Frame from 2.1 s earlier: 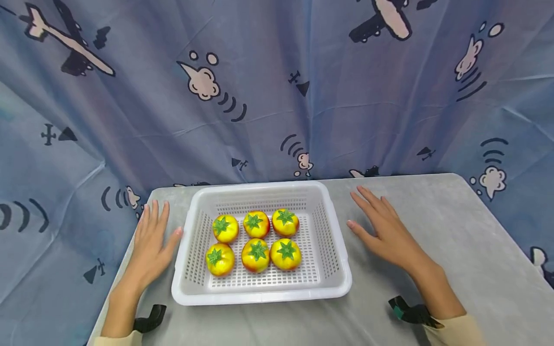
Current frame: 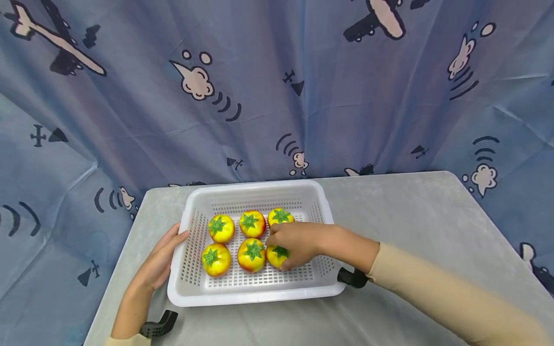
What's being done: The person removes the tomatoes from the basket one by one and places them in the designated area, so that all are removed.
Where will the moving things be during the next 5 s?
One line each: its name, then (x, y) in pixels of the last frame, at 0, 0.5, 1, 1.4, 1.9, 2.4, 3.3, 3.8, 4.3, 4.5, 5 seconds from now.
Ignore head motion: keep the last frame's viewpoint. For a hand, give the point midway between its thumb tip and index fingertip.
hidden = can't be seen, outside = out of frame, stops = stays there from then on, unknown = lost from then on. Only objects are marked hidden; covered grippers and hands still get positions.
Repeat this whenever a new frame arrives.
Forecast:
yellow-red tomato: (280, 255) (278, 256) (279, 255) (281, 250) (286, 233) (298, 217) (331, 199) (345, 199) (357, 202) (359, 203) (354, 209)
right hand: (282, 257) (281, 260) (283, 261) (284, 253) (290, 236) (300, 220) (335, 200) (350, 197) (362, 199) (364, 200) (359, 208)

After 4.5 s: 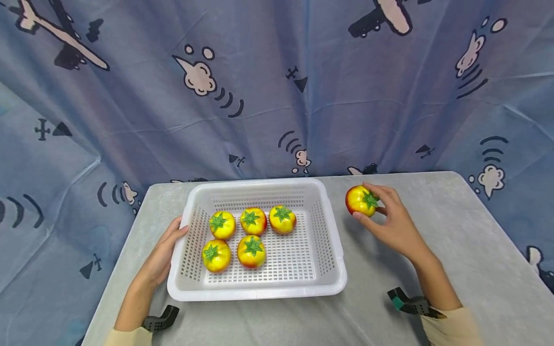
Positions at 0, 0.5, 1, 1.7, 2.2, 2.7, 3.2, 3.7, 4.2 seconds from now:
yellow-red tomato: (362, 202) (357, 209) (356, 210) stops
right hand: (366, 199) (362, 207) (361, 209) stops

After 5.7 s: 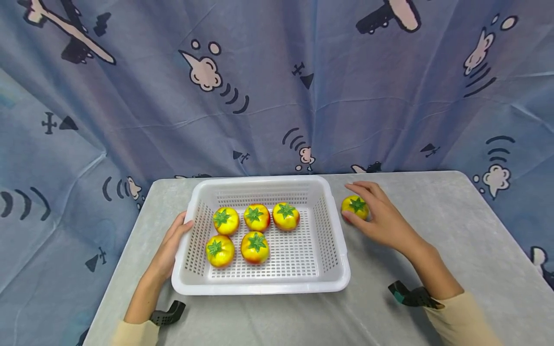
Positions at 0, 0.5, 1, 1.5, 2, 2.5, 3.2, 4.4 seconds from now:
right hand: (354, 200) (342, 194) (319, 195) (292, 204) (269, 219) (260, 233) (255, 248) (255, 255)

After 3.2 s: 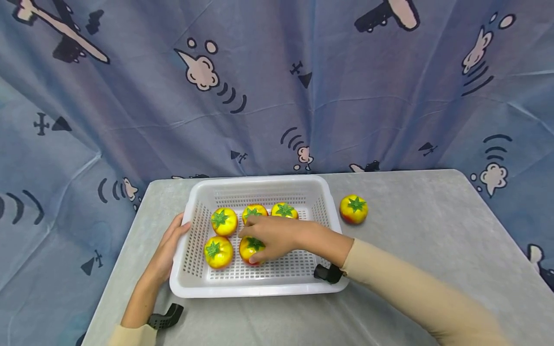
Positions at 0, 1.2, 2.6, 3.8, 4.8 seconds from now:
yellow-red tomato: (253, 249) (250, 251) (267, 237) (299, 218) (328, 209)
right hand: (253, 249) (254, 256) (269, 240) (301, 221) (331, 210)

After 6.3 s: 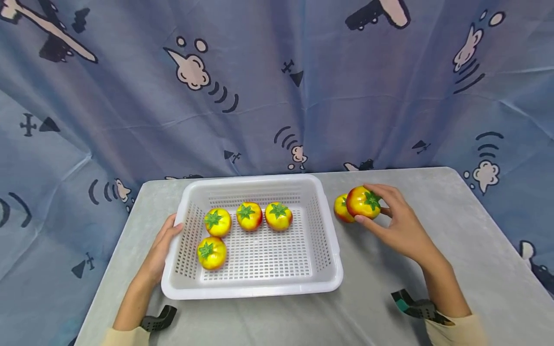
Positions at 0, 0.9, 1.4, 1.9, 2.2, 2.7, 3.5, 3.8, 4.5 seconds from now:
yellow-red tomato: (364, 203) (375, 203) (378, 202) (376, 206) stops
right hand: (369, 202) (379, 200) (382, 201) (382, 205) stops

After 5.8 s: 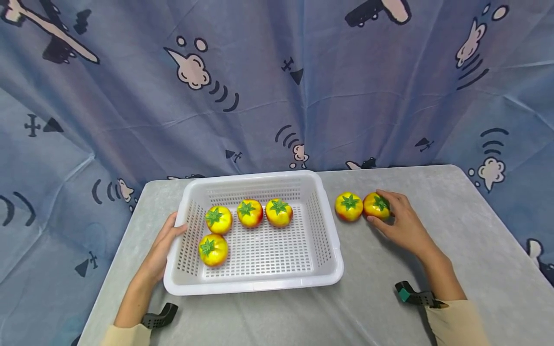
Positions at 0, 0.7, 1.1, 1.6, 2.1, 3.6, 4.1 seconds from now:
right hand: (382, 206) (382, 205) (383, 204) (381, 201) (368, 199) (305, 198) (276, 209)

